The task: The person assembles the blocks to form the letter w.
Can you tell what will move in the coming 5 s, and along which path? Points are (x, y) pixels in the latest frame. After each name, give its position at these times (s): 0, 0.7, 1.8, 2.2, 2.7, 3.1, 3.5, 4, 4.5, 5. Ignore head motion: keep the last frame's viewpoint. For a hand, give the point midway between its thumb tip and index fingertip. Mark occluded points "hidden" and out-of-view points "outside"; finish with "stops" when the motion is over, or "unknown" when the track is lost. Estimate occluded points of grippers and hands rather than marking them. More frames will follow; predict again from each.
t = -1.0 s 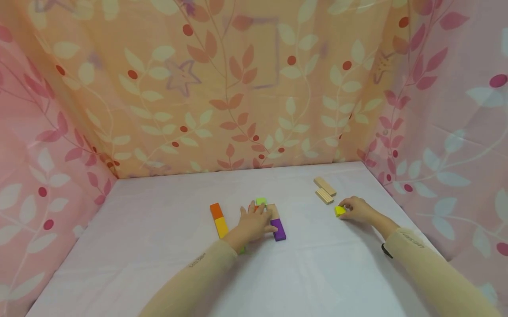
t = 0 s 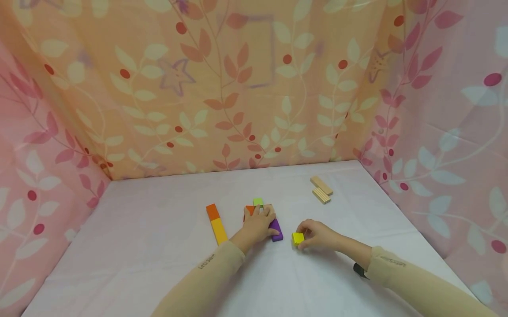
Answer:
long plain wooden block: (321, 185) (321, 185) (321, 185) (321, 185) (320, 185) (320, 186) (322, 188) (307, 212) (300, 220) (297, 222)
right hand: (297, 243) (289, 246) (305, 223) (325, 193) (327, 191) (328, 190) (333, 178) (306, 197) (298, 215) (296, 218)

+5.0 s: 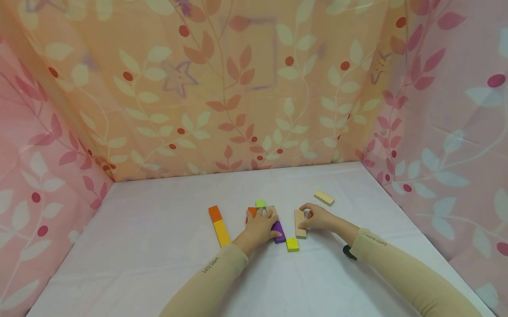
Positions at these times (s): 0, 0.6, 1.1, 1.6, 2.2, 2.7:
short striped wooden block: (324, 197) (324, 197) (324, 197) (324, 197) (314, 192) (299, 200)
right hand: (299, 219) (301, 215) (323, 195) (325, 198) (317, 187) (298, 194)

